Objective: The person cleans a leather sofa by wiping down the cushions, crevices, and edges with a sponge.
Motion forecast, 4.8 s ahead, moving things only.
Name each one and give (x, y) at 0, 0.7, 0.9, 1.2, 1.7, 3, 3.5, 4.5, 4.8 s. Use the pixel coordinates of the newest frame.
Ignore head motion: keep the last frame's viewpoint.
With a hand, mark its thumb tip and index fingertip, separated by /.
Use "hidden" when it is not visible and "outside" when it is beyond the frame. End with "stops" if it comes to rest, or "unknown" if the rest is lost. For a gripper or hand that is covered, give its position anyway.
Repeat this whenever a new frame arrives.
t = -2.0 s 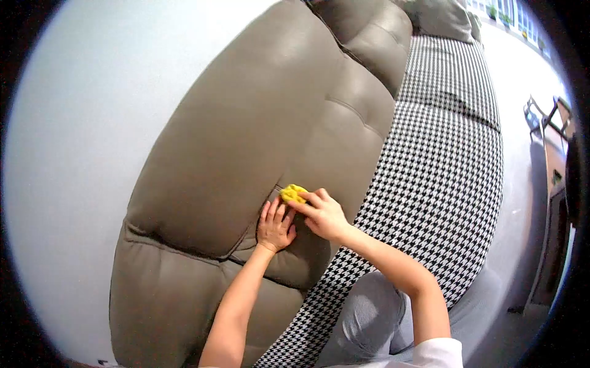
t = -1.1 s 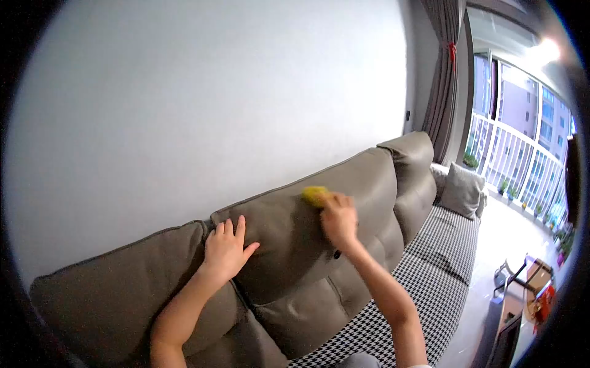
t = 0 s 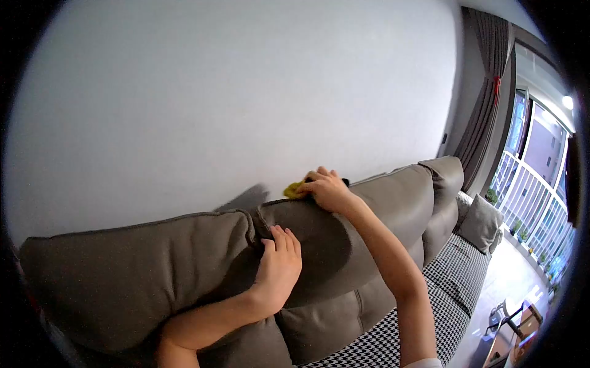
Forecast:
yellow and black cleaning sponge cloth: (301, 190) (314, 198) (293, 225) (307, 202) (301, 262) (302, 309) (397, 216) (379, 218) (394, 203)
left hand: (284, 254)/(284, 230) (258, 224)/(261, 223) (256, 218)/(257, 222) (256, 215)/(259, 212) (264, 223)/(271, 219) (267, 221)/(270, 213) (312, 273)/(329, 231) (311, 273)/(329, 233) (312, 273)/(333, 235)
right hand: (305, 196)/(294, 192) (321, 204)/(311, 197) (299, 244)/(282, 236) (307, 211)/(304, 200) (295, 286)/(289, 272) (302, 320)/(292, 313) (388, 230)/(389, 219) (379, 239)/(373, 225) (394, 219)/(392, 203)

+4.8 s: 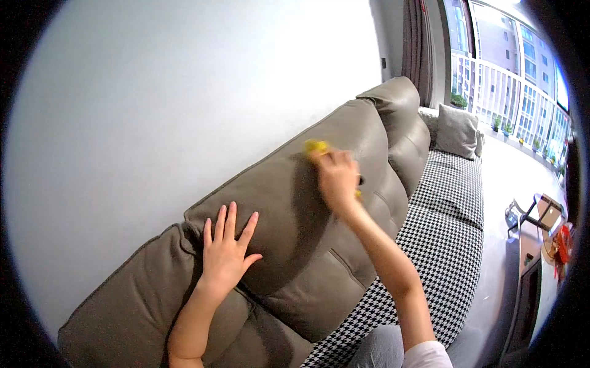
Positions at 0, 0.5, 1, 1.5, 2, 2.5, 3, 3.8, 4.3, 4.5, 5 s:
yellow and black cleaning sponge cloth: (321, 152) (309, 136) (270, 134) (226, 186) (185, 219) (366, 158) (278, 266) (349, 246) (376, 199) (365, 225) (273, 302)
left hand: (259, 257)/(255, 214) (259, 258)/(250, 215) (213, 244)/(213, 225) (221, 256)/(220, 237) (223, 256)/(221, 239) (269, 264)/(276, 237) (264, 270)/(280, 233) (272, 271)/(286, 236) (272, 275)/(284, 241) (273, 275)/(286, 241) (274, 271)/(290, 240)
right hand: (328, 168)/(318, 153) (316, 142)/(308, 138) (276, 137)/(268, 120) (225, 192)/(228, 188) (181, 217)/(183, 216) (370, 159)/(370, 147) (292, 277)/(280, 269) (356, 252)/(359, 242) (379, 185)/(377, 183) (361, 211)/(358, 211) (276, 304)/(273, 296)

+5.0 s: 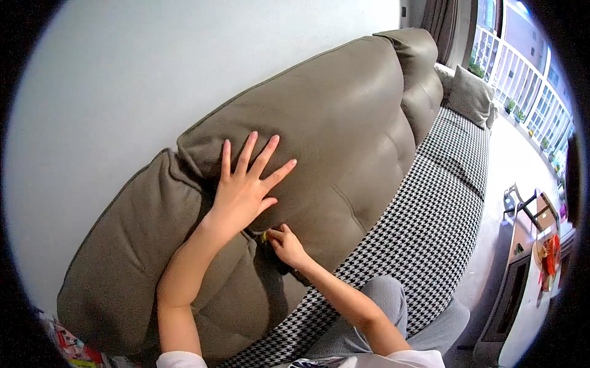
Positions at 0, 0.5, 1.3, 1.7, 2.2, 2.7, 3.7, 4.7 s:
yellow and black cleaning sponge cloth: (269, 239) (351, 200) (294, 222) (306, 182) (279, 110) (219, 85) (180, 167) (180, 133)
left hand: (273, 202)/(294, 164) (273, 201)/(294, 164) (252, 231)/(257, 187) (145, 236)/(125, 208) (160, 248)/(142, 220) (174, 252)/(158, 226) (124, 251)/(125, 231) (119, 238)/(109, 218)
right hand: (272, 241)/(269, 232) (354, 196)/(358, 189) (298, 238)/(302, 201) (311, 198)/(315, 161) (293, 128)/(276, 90) (228, 85)/(211, 87) (178, 163)/(183, 162) (164, 159)/(167, 154)

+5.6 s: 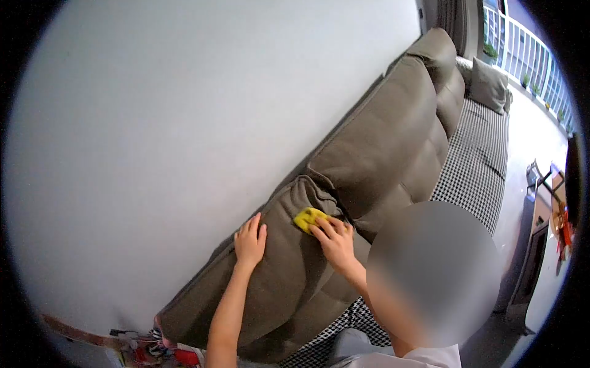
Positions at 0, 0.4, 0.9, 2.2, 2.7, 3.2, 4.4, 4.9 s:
yellow and black cleaning sponge cloth: (312, 220) (328, 190) (347, 202) (293, 226) (308, 244) (331, 244) (247, 288) (281, 263)
left hand: (264, 225)/(257, 212) (316, 187)/(319, 179) (323, 188)/(321, 186) (285, 237)/(274, 223) (290, 254)/(284, 237) (307, 253)/(302, 237) (252, 302)/(235, 292) (281, 284)/(256, 272)
right hand: (323, 238)/(313, 226) (334, 211)/(332, 192) (350, 222)/(352, 204) (296, 230)/(295, 224) (313, 253)/(307, 244) (333, 254)/(334, 244) (253, 294)/(248, 292) (291, 268)/(281, 273)

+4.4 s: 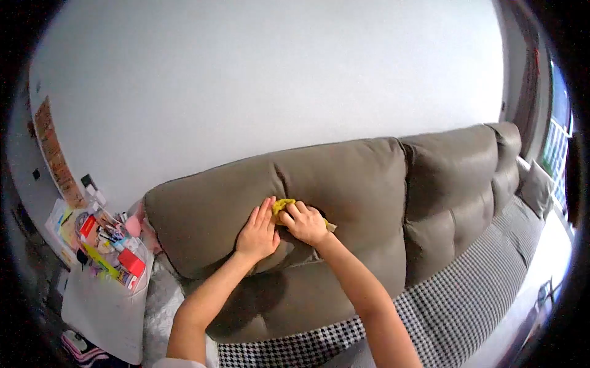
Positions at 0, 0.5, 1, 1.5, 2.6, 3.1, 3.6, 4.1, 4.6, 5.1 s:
yellow and black cleaning sponge cloth: (286, 209) (338, 204) (397, 215) (386, 214) (415, 181) (386, 217) (413, 218) (297, 197) (323, 158) (372, 171)
left hand: (276, 232)/(271, 205) (322, 230)/(313, 192) (360, 234)/(372, 209) (366, 221)/(379, 199) (376, 198)/(388, 173) unknown
right hand: (285, 221)/(284, 214) (340, 219)/(331, 214) (386, 234)/(390, 219) (383, 226)/(388, 213) (410, 197)/(414, 180) (390, 233)/(393, 217) (407, 236)/(422, 212) (304, 222)/(294, 205) (322, 179)/(314, 163) (372, 190)/(363, 176)

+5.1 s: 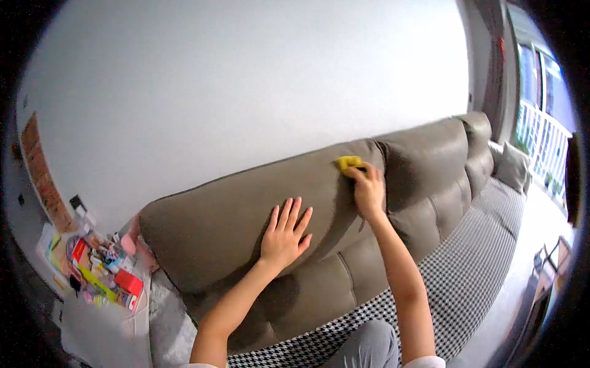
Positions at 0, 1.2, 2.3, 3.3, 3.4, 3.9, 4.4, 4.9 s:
yellow and black cleaning sponge cloth: (352, 167) (386, 227) (369, 238) (315, 271) (301, 277) (393, 236) (399, 237) (401, 247)
left hand: (308, 235)/(310, 209) (352, 270)/(361, 253) (352, 273)/(358, 255) (338, 316)/(344, 305) (339, 317)/(346, 304) (343, 293)/(350, 287) (358, 271)/(365, 253) (356, 271)/(365, 253)
right hand: (354, 184)/(345, 172) (386, 240)/(383, 231) (365, 248)/(362, 243) (305, 284)/(303, 278) (301, 291)/(294, 285) (391, 251)/(389, 239) (390, 250)/(392, 237) (394, 260)/(397, 247)

